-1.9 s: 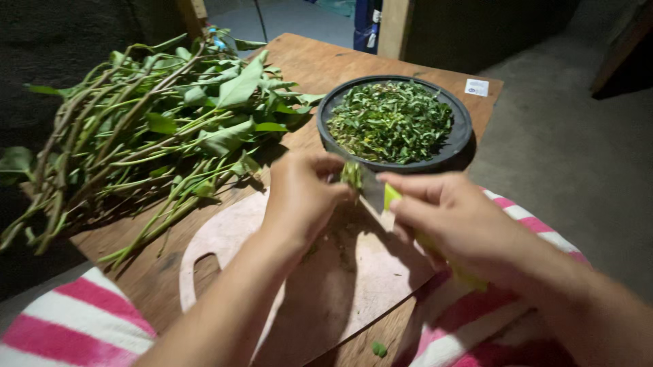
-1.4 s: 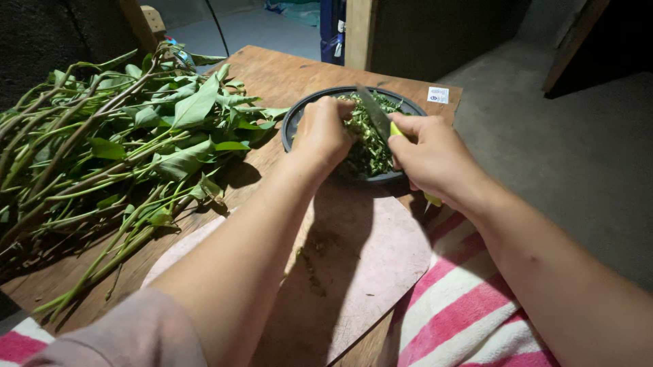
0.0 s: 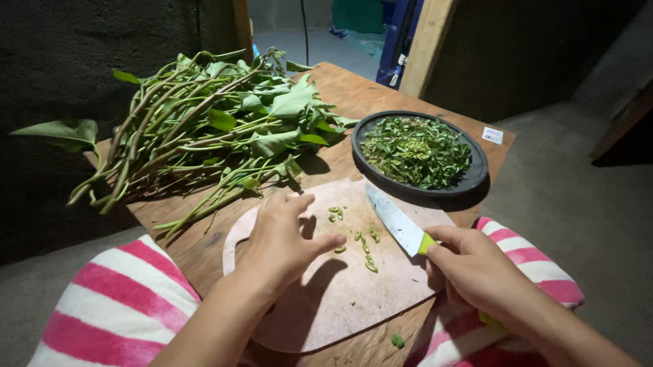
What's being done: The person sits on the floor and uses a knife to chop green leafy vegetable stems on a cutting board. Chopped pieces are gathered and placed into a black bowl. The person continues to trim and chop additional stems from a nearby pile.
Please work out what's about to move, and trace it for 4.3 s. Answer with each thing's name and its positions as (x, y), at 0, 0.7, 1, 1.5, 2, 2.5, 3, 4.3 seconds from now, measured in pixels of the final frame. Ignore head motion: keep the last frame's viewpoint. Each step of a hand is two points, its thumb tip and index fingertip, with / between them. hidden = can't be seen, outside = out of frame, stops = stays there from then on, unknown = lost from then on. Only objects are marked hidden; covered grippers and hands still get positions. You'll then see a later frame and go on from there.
knife with lime-green handle: (424, 244) (403, 294) (382, 292) (397, 290) (384, 299) (382, 265) (440, 162) (450, 167)
small bunch of chopped stem bits: (359, 240) (352, 246) (335, 244) (346, 251) (337, 252) (339, 227) (410, 133) (420, 146)
left hand: (334, 239)/(309, 202) (354, 274)/(330, 209) (346, 270)/(324, 219) (354, 278)/(340, 235) (341, 259)/(333, 239) (338, 228)/(333, 217) (410, 135)/(404, 126) (411, 146)/(428, 140)
right hand: (424, 248)/(412, 249) (405, 300)/(388, 276) (389, 303)/(370, 285) (402, 293)/(383, 270) (391, 306)/(367, 282) (385, 267)/(364, 248) (437, 170)/(422, 146) (447, 175)/(437, 178)

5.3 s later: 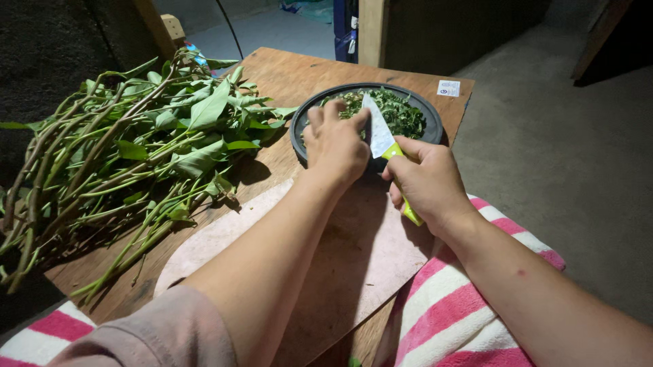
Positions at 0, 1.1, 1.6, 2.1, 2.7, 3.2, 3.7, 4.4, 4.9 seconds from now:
knife with lime-green handle: (391, 151) (389, 140) (394, 140) (316, 191) (289, 223) (293, 222) (297, 218) (309, 207) (312, 205)
long leafy green stem: hidden hidden hidden hidden (173, 201) (158, 130) (195, 159) (228, 166) (232, 157)
left hand: (353, 143)/(368, 112) (349, 135)/(351, 131) (349, 138)/(343, 119) (286, 185)/(289, 180) (118, 218)/(102, 186) (136, 136)/(140, 144) (200, 190)/(208, 191) (199, 194)/(193, 176) (262, 194)/(247, 189)
right hand: (389, 162)/(376, 160) (397, 141)/(381, 133) (389, 147)/(386, 130) (308, 202)/(302, 181) (289, 236)/(287, 215) (290, 235)/(290, 215) (296, 233)/(292, 214) (306, 220)/(307, 196) (308, 217)/(307, 194)

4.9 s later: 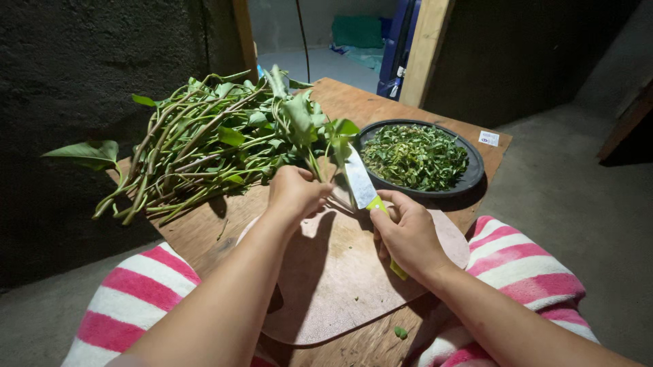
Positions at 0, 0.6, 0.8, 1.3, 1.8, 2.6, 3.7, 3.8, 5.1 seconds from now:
knife with lime-green handle: (374, 203) (381, 205) (378, 202) (374, 206) (380, 238) (388, 282) (375, 313) (374, 314) (334, 300)
long leafy green stem: (309, 155) (303, 107) (299, 162) (298, 170) (286, 177) (294, 171) (303, 179) (303, 179) (305, 173)
green leaf with thin stalk: hidden hidden hidden hidden (334, 198) (327, 214) (331, 237) stops
left hand: (329, 189)/(316, 184) (311, 160)/(315, 147) (303, 183)/(308, 167) (295, 200)/(301, 189) (295, 206)/(294, 198) (299, 201)/(292, 192) (304, 205)/(297, 196) stops
right hand: (372, 211)/(370, 194) (383, 209)/(376, 201) (377, 205)/(371, 195) (376, 210)/(367, 197) (382, 247)/(375, 250) (383, 290)/(360, 260) (367, 323)/(339, 296) (362, 324)/(337, 297) (357, 322)/(351, 319)

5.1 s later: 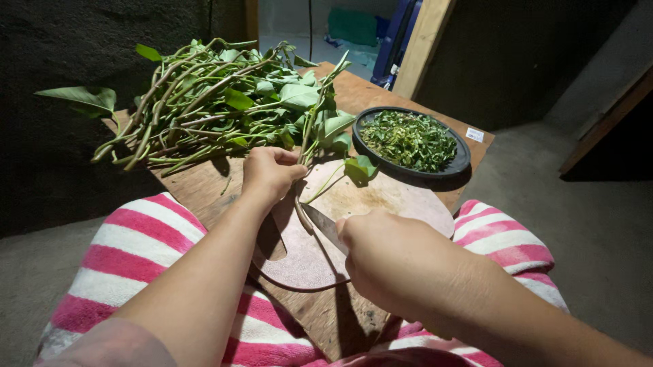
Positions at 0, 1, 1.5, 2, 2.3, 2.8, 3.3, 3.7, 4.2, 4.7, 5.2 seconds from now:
knife with lime-green handle: (342, 240) (370, 243) (381, 241) (381, 236) (378, 232) (378, 232) (371, 238) (374, 239) (371, 240) (367, 239) (359, 240)
long leafy green stem: (307, 143) (290, 156) (297, 161) (307, 145) (318, 127) (327, 164) stops
left hand: (304, 171)/(298, 162) (282, 164)/(275, 165) (290, 170)/(289, 170) (305, 170)/(297, 161) (308, 145)/(313, 122) (296, 199)/(289, 180) (294, 203)/(293, 192) (306, 206)/(308, 191) (308, 207)/(309, 194) (308, 205)/(311, 193) (306, 202)/(312, 195)
right hand: (362, 257)/(354, 258) (365, 245)/(351, 248) (377, 238)/(358, 237) (378, 234)/(360, 218) (377, 235)/(366, 211) (377, 233)/(363, 213) (370, 238)/(349, 225) (373, 237)/(348, 228) (372, 238)/(345, 230) (370, 239)/(342, 228) (356, 240)/(349, 260)

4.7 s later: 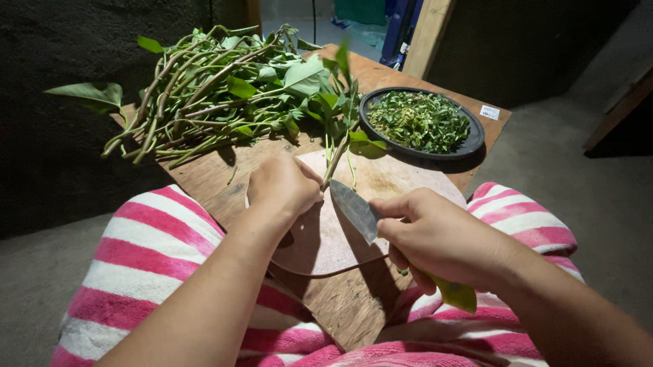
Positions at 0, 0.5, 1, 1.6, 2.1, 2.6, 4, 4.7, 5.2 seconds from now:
knife with lime-green handle: (377, 226) (368, 227) (356, 228) (351, 219) (396, 212) (375, 223) (388, 214) (369, 228) (364, 227)
long leafy green stem: (339, 151) (339, 152) (335, 151) (326, 141) (329, 147) (326, 160) (298, 163) stops
left hand: (316, 194)/(319, 181) (314, 191)/(320, 183) (312, 192)/(318, 185) (319, 191)/(321, 182) (311, 185)/(315, 174) (304, 177)/(299, 174) (293, 159)/(287, 159) (297, 168)/(292, 166) (297, 168)/(293, 169)
right hand: (379, 226)/(351, 216) (364, 227)/(358, 248) (354, 230)/(370, 252) (347, 221)/(351, 232) (391, 207)/(372, 204) (371, 225)/(349, 217) (378, 221)/(369, 196) (364, 234)/(350, 208) (360, 235)/(340, 218)

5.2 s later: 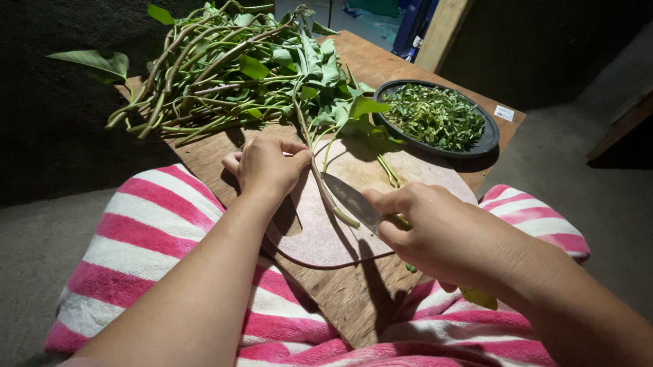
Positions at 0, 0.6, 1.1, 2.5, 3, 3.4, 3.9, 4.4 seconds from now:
knife with lime-green handle: (382, 219) (372, 210) (398, 212) (410, 212) (402, 219) (395, 219) (369, 225) (408, 211)
long leafy green stem: (310, 153) (306, 145) (314, 139) (347, 153) (346, 154) (345, 154) (340, 152) (341, 145)
left hand: (309, 155)/(305, 155) (300, 148)/(296, 150) (316, 155)/(310, 147) (330, 184)/(325, 173) (330, 183)/(331, 178) (330, 183)/(331, 178) (329, 185)/(329, 180) (315, 177)/(313, 169)
right hand: (379, 227)/(356, 208) (369, 215)/(349, 208) (392, 216)/(381, 188) (409, 212)/(396, 189) (398, 217)/(386, 194) (390, 218)/(373, 194) (357, 226)/(369, 248) (397, 211)/(380, 200)

